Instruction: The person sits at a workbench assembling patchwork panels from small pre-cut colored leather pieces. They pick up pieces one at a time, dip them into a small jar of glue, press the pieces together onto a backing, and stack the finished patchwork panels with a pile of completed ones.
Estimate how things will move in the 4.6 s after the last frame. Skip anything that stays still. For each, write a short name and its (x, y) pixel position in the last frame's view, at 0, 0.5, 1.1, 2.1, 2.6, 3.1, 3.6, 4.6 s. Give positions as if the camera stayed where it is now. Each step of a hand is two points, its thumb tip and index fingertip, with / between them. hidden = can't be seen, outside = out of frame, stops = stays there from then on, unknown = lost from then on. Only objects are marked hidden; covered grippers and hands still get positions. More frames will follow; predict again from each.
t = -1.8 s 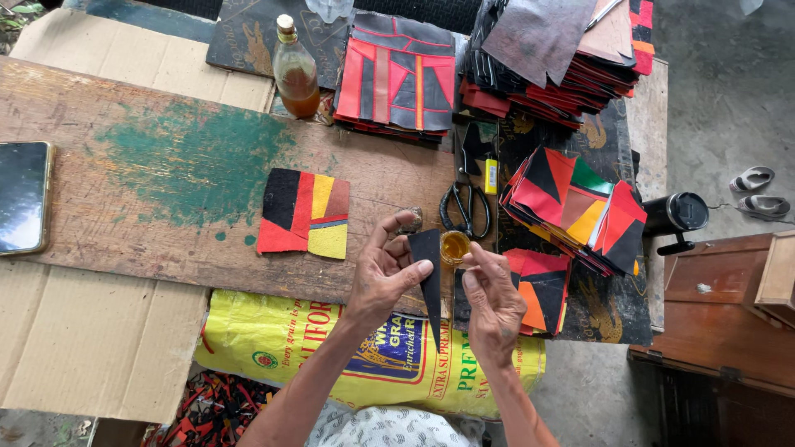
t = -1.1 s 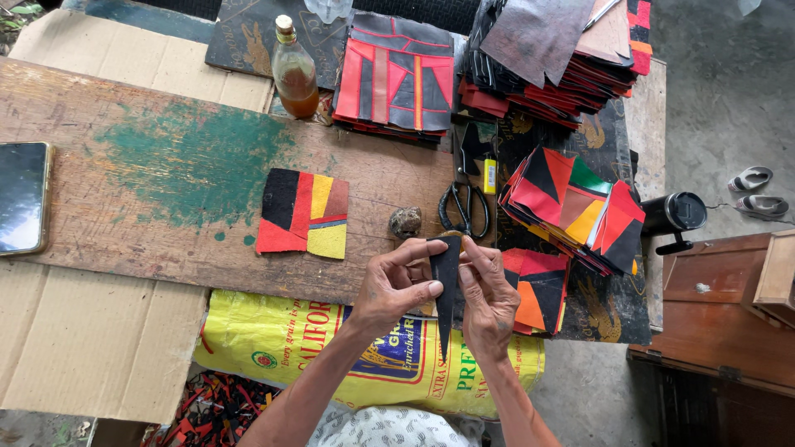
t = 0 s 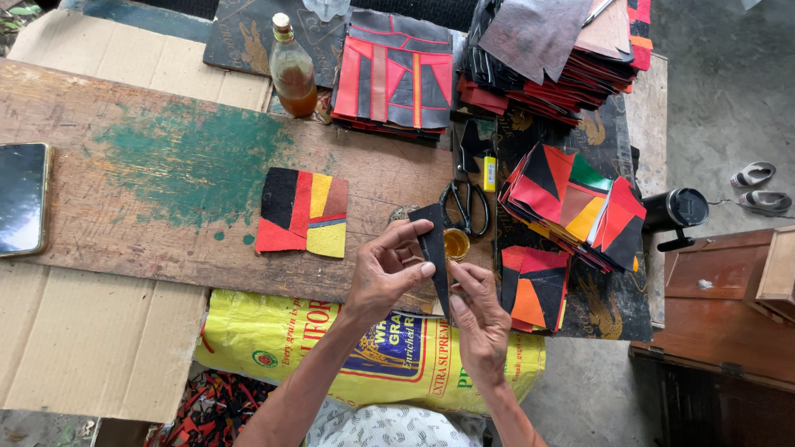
black triangular leather piece: (432, 245) (430, 240) (424, 231) (417, 223) (414, 224) (383, 225) (336, 209) (338, 203)
left hand: (430, 270)/(428, 228) (435, 271)/(428, 219) (434, 267)/(420, 208) (432, 261)/(410, 200) (431, 258)/(405, 204) (396, 252)/(368, 209) (334, 218)/(336, 191) (334, 220)/(334, 192)
right hand: (455, 300)/(457, 267) (456, 301)/(451, 270) (450, 302)/(444, 277) (435, 303)/(446, 262) (440, 288)/(451, 276) (423, 285)/(439, 286) (467, 301)/(498, 284) (489, 300)/(515, 281)

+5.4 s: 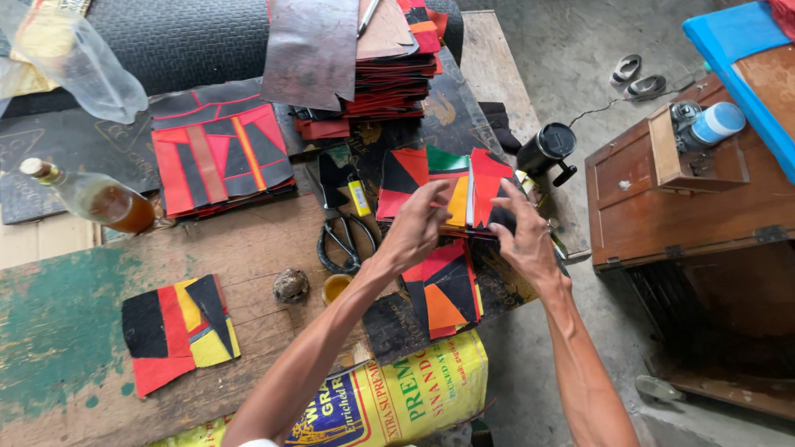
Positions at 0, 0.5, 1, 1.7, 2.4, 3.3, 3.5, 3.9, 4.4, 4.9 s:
red and black leather piece: (493, 186) (493, 186) (491, 190) (360, 243) (275, 342) (304, 345) (314, 345) (315, 344) (307, 338) (306, 338)
left hand: (444, 209)/(448, 183) (446, 215)/(465, 180) (459, 219)/(476, 179) (353, 265)/(348, 244) (245, 365)/(228, 326) (266, 368)/(260, 329) (277, 368)/(269, 329) (282, 365)/(272, 328) (276, 359)/(265, 321) (275, 359)/(264, 321)
right hand: (495, 228)/(505, 181) (491, 231)/(502, 173) (504, 203)/(508, 164) (405, 273)/(438, 227) (345, 312)/(321, 308) (322, 325)/(296, 325) (288, 340)/(281, 312) (296, 339)/(285, 313) (283, 364)/(275, 336) (278, 368)/(277, 336)

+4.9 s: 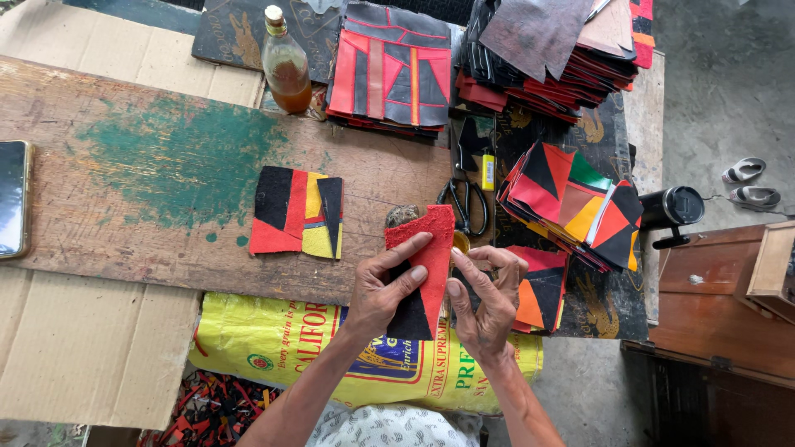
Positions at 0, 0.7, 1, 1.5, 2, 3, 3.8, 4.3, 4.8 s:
red and black leather piece: (417, 271) (413, 264) (412, 260) (416, 246) (416, 244) (410, 237) (395, 234) (307, 211) (315, 215)
left hand: (426, 273)/(427, 236) (422, 265)/(420, 228) (419, 261)/(416, 224) (436, 279)/(427, 227) (439, 276)/(430, 224) (434, 268)/(419, 215) (421, 263)/(400, 212) (315, 225)/(310, 189) (322, 227)/(315, 192)
right hand: (445, 280)/(455, 253) (454, 299)/(454, 276) (441, 301)/(443, 275) (452, 294)/(458, 257) (451, 293)/(455, 259) (446, 300)/(450, 271) (437, 300)/(439, 267) (472, 300)/(473, 276) (468, 303)/(468, 281)

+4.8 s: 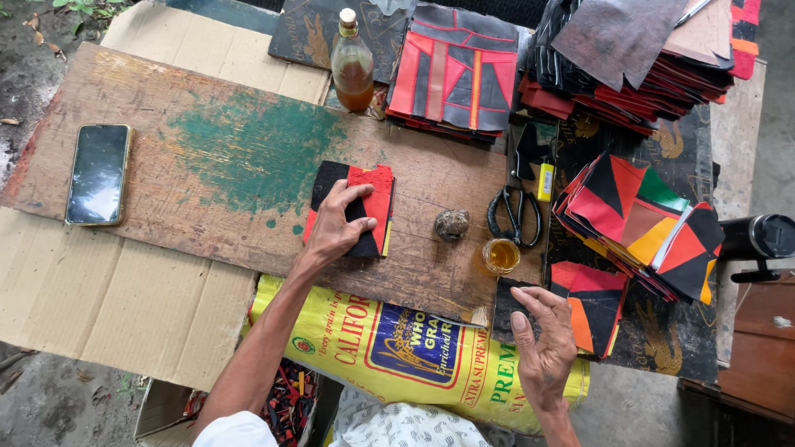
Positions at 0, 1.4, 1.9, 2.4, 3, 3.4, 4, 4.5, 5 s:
large red, black, brown and yellow patchwork panel: hidden (661, 207) (662, 208) (688, 185) (636, 251) (526, 251) (403, 249) (419, 259) (424, 264)
left hand: (374, 223)/(370, 189) (639, 242)/(648, 235) (652, 236)/(655, 229) (682, 180)/(680, 183) (596, 244)/(619, 227) (467, 292)/(480, 262) (405, 271)/(398, 250) (418, 278)/(426, 264) (424, 285)/(428, 266)
right hand: (514, 315)/(517, 293) (702, 261)/(722, 232) (692, 258)/(719, 234) (660, 250)/(727, 226) (645, 276)/(738, 222) (604, 264)/(670, 216) (523, 278)/(499, 262) (530, 280)/(509, 272) (524, 280)/(501, 270)

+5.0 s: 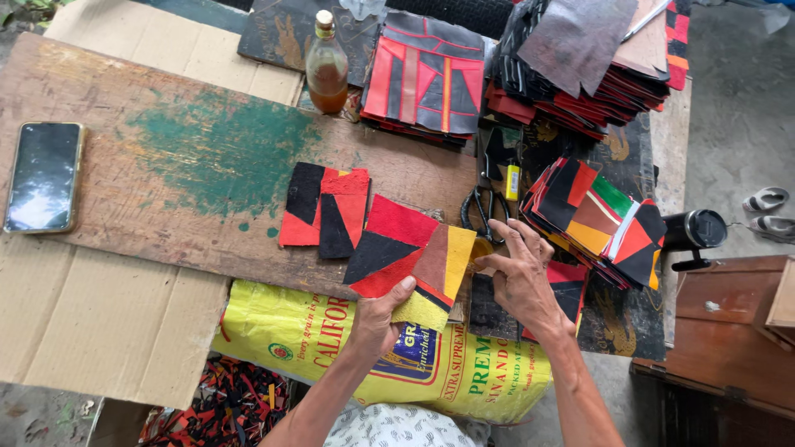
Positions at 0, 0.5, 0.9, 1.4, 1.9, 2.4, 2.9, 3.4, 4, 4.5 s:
large red, black, brown and yellow patchwork panel: (409, 260) (414, 256) (427, 256) (436, 256) (428, 250) (435, 248) (425, 242) (420, 238) (418, 236) (404, 221)
left hand: (408, 281)/(410, 263) (413, 277)/(416, 259) (425, 277)/(428, 259) (432, 280)/(436, 260) (428, 274)/(427, 249) (431, 270)/(434, 250) (427, 262)/(422, 240) (422, 256)/(421, 240) (421, 256)/(419, 237) (416, 242)/(406, 220)
right hand: (500, 273)/(479, 265) (480, 275)/(475, 268) (501, 269)/(510, 250) (499, 264)/(512, 234) (486, 286)/(494, 260) (486, 292)/(501, 253) (471, 305)/(480, 274) (469, 305)/(478, 275) (468, 315)/(476, 285) (468, 309)/(477, 266)

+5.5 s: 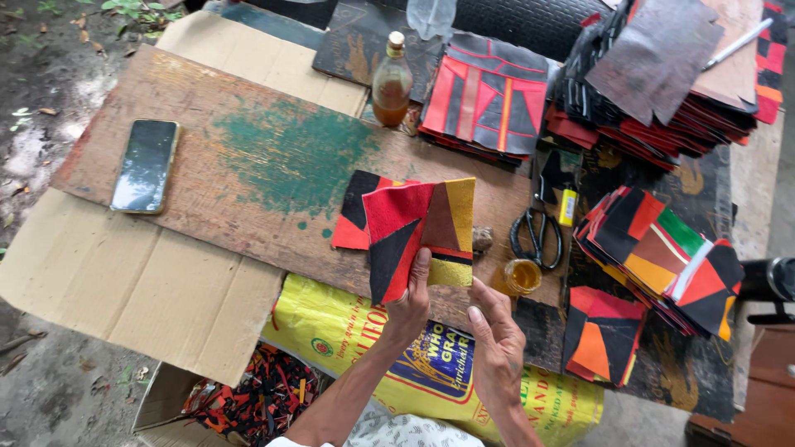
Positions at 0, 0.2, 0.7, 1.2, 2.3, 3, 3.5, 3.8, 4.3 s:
red and black leather piece: (389, 184) (388, 194) (386, 215) (386, 213) (407, 183) (411, 185) (431, 183) stops
large red, black, brown and yellow patchwork panel: (420, 236) (376, 234) (298, 214) (301, 215) (320, 153) (350, 162) (358, 162) stops
small black, red and yellow patchwork panel: (354, 212) (354, 212) (359, 198) (360, 197) (380, 168) (395, 175) (404, 175) stops
left hand: (426, 254)/(421, 237) (383, 255)/(378, 237) (310, 228)/(297, 209) (310, 227)/(301, 210) (325, 162)/(312, 146) (332, 168)/(326, 165) (492, 215)/(495, 205) (686, 272)/(719, 259) (648, 292)/(706, 262)
right hand: (473, 312)/(474, 282) (433, 311)/(434, 279) (406, 207)/(425, 155) (403, 204)/(410, 145) (424, 173)/(434, 113) (419, 197)/(426, 151) (687, 293)/(706, 281) (730, 303)/(774, 278) (702, 294)/(745, 269)

